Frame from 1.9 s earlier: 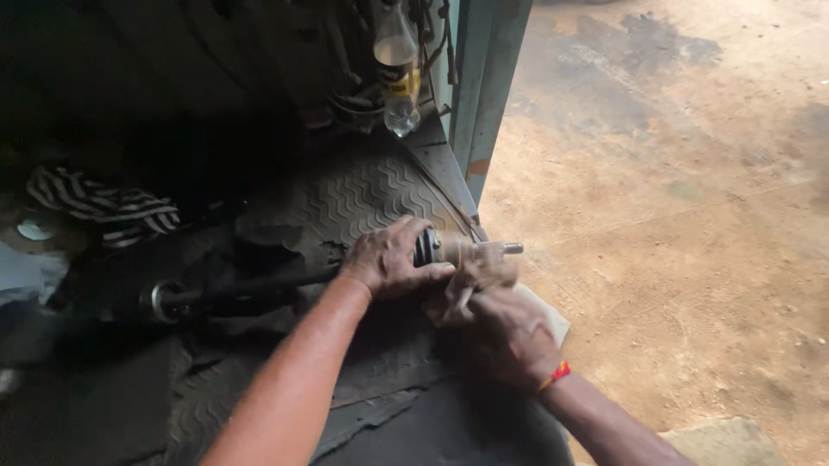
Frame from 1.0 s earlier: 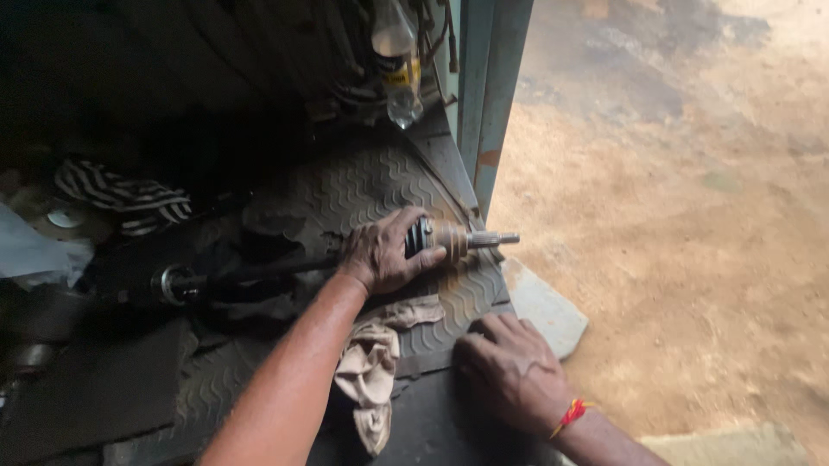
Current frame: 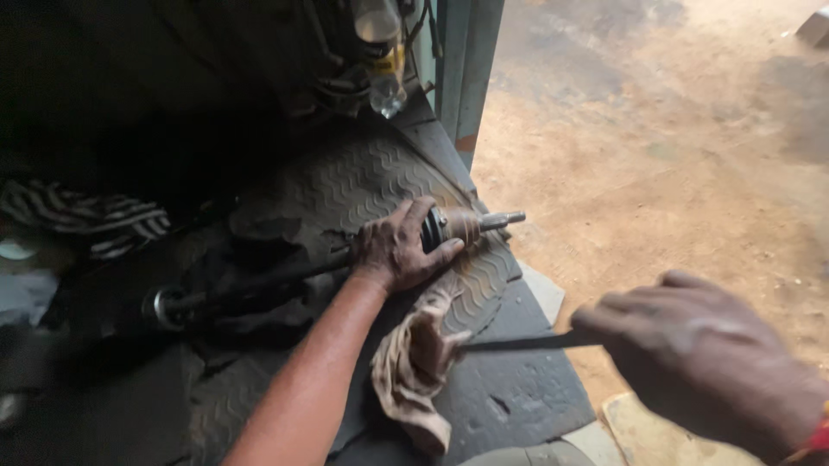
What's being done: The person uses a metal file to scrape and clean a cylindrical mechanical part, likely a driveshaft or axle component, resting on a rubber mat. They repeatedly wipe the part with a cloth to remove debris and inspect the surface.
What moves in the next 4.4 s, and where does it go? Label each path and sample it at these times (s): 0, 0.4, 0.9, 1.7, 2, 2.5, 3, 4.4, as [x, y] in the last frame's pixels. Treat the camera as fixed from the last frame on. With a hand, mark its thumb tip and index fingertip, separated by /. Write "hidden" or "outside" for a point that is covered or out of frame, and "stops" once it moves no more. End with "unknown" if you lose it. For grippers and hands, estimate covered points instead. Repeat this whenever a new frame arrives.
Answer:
long flat metal blade (file): [551, 342] [604, 317] [565, 329] [511, 318] [492, 310] [542, 273] [542, 308] [530, 301]
left hand: [460, 245]/[433, 202] [463, 248]/[438, 204] [464, 246]/[438, 201] [465, 246]/[437, 201] [466, 247]/[437, 201] [472, 254]/[449, 206] [471, 251]/[446, 201] [462, 247]/[445, 201]
right hand: [601, 338]/[585, 338] [651, 337]/[652, 320] [580, 362]/[592, 346] [514, 341]/[529, 331] [495, 320]/[515, 308] [537, 280]/[535, 249] [490, 234]/[486, 192] [472, 224]/[464, 184]

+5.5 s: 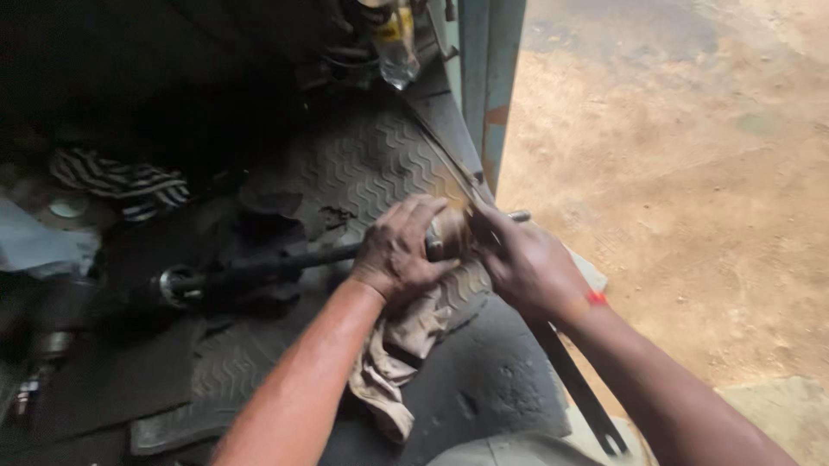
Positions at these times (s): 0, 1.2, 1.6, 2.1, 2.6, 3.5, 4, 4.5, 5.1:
black driveshaft with metal joints: [324, 256] [304, 279] [322, 271] [326, 263] [324, 257] [307, 254] [311, 257] stops
long flat metal blade (file): [548, 339] [536, 367] [546, 370] [581, 388] [554, 355] [542, 326] [572, 326] [617, 287] [596, 246]
left hand: [455, 260]/[442, 201] [446, 289]/[436, 218] [463, 277]/[445, 218] [460, 262]/[442, 213] [457, 245]/[446, 204] [459, 257]/[451, 200] [457, 263]/[444, 205] [455, 265]/[445, 211] [455, 264]/[442, 212]
right hand: [487, 255]/[479, 206] [483, 269]/[479, 212] [494, 280]/[489, 218] [513, 307]/[500, 247] [510, 274]/[505, 213] [488, 253]/[476, 199] [518, 245]/[513, 203] [498, 217]/[509, 222] [478, 223]/[469, 214]

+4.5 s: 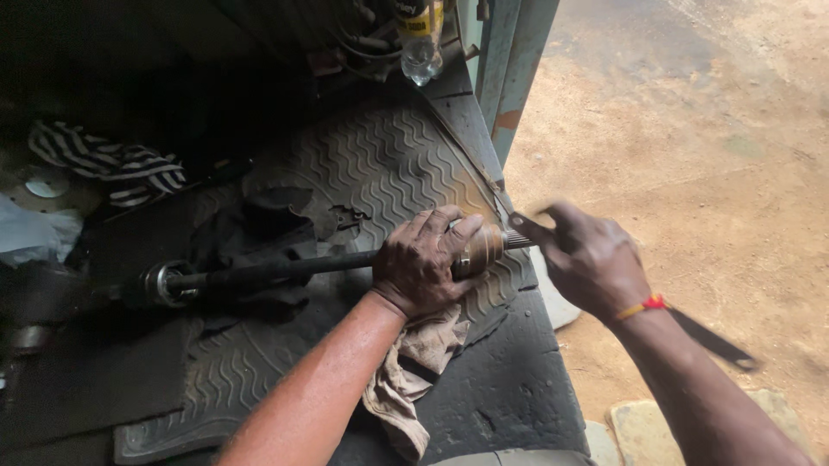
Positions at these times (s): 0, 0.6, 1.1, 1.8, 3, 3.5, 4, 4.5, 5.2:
black driveshaft with metal joints: [334, 261] [334, 264] [332, 264] [334, 258] [335, 251] [328, 245] [332, 234] stops
long flat metal blade (file): [654, 308] [635, 264] [642, 281] [635, 289] [621, 271] [620, 285] [623, 272] stops
left hand: [483, 275]/[478, 219] [483, 274]/[475, 220] [483, 274]/[471, 221] [486, 269]/[470, 220] [480, 258]/[466, 203] [475, 237]/[460, 200] [475, 194]/[468, 192] [470, 187]/[463, 188] [469, 184]/[466, 186]
right hand: [530, 228]/[539, 232] [509, 232]/[498, 222] [509, 230]/[497, 223] [504, 247]/[493, 229] [503, 218]/[499, 216] [501, 231]/[494, 214] [514, 208]/[498, 203] [510, 213]/[499, 208] [508, 216]/[499, 206]

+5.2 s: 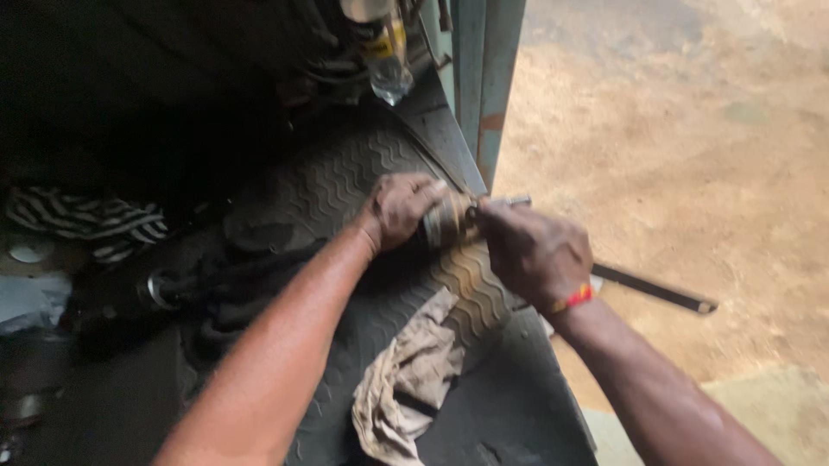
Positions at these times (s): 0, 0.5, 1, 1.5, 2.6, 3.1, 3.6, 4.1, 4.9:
black driveshaft with metal joints: [308, 255] [301, 252] [287, 266] [308, 239] [314, 237] [312, 237] [309, 240] [311, 233] [314, 234]
long flat metal blade (file): [600, 271] [600, 282] [611, 293] [595, 267] [601, 287] [600, 270] [579, 257] [590, 286] [587, 279]
left hand: [442, 191]/[442, 192] [445, 185]/[437, 178] [437, 283]/[428, 223] [445, 261]/[434, 205] [452, 258]/[438, 204] [453, 259]/[436, 202] [451, 257]/[435, 197] [452, 252]/[437, 192] [454, 251]/[438, 199]
right hand: [479, 221]/[469, 212] [485, 233]/[470, 217] [482, 253]/[466, 238] [480, 222]/[464, 208] [486, 219]/[473, 209] [482, 215]/[468, 208] [473, 208]/[460, 189] [478, 215]/[467, 200] [479, 222]/[468, 202]

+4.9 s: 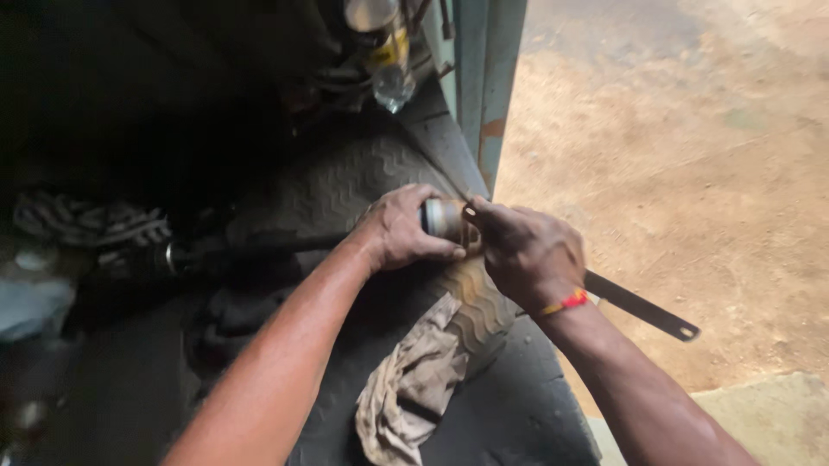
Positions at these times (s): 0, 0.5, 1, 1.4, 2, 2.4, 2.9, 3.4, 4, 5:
black driveshaft with metal joints: [317, 242] [321, 242] [318, 251] [320, 248] [324, 243] [324, 239] [323, 238] [324, 233] [327, 241] [330, 230]
long flat metal blade (file): [592, 281] [593, 294] [603, 289] [618, 290] [609, 291] [605, 315] [593, 309] [643, 364] [626, 292] [616, 294]
left hand: [458, 256]/[440, 204] [448, 272]/[445, 177] [456, 281]/[448, 206] [460, 288]/[446, 215] [460, 282]/[445, 207] [462, 276]/[444, 203] [460, 270]/[442, 218] [458, 267]/[440, 209] [464, 270]/[442, 203] [476, 240]/[458, 202]
right hand: [482, 226]/[471, 206] [489, 232]/[473, 216] [492, 230]/[480, 211] [492, 229]/[482, 227] [488, 226]/[477, 214] [493, 238]/[480, 225] [490, 240]/[481, 217] [534, 278]/[534, 259] [511, 227]/[501, 209] [506, 231]/[496, 209]

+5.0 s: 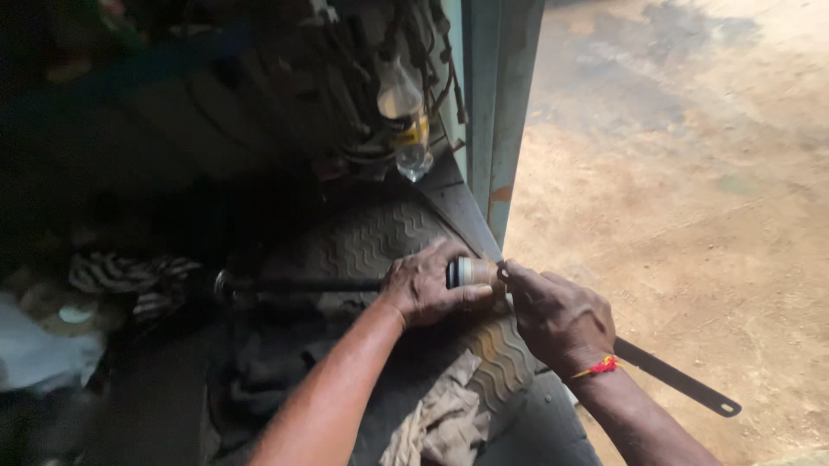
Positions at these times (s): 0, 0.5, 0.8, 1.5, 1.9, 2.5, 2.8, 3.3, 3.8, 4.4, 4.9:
long flat metal blade (file): [623, 348] [607, 372] [608, 385] [636, 386] [617, 338] [617, 323] [617, 318] [621, 311] [622, 303] [617, 298] [626, 301]
left hand: [488, 295]/[469, 259] [490, 282]/[471, 256] [486, 286]/[470, 267] [471, 260]/[468, 258] [471, 261]/[466, 257] [471, 261]/[464, 256] [472, 262]/[464, 257] [469, 260]/[462, 256] [471, 262]/[464, 256] [471, 259]/[466, 256] [470, 255]/[462, 254]
right hand: [516, 287]/[505, 266] [513, 293]/[506, 269] [511, 301]/[504, 281] [535, 300]/[534, 287] [507, 275]/[499, 269] [508, 270]/[494, 266] [498, 266]/[490, 258] [498, 278]/[496, 272] [492, 265]/[499, 264] stops

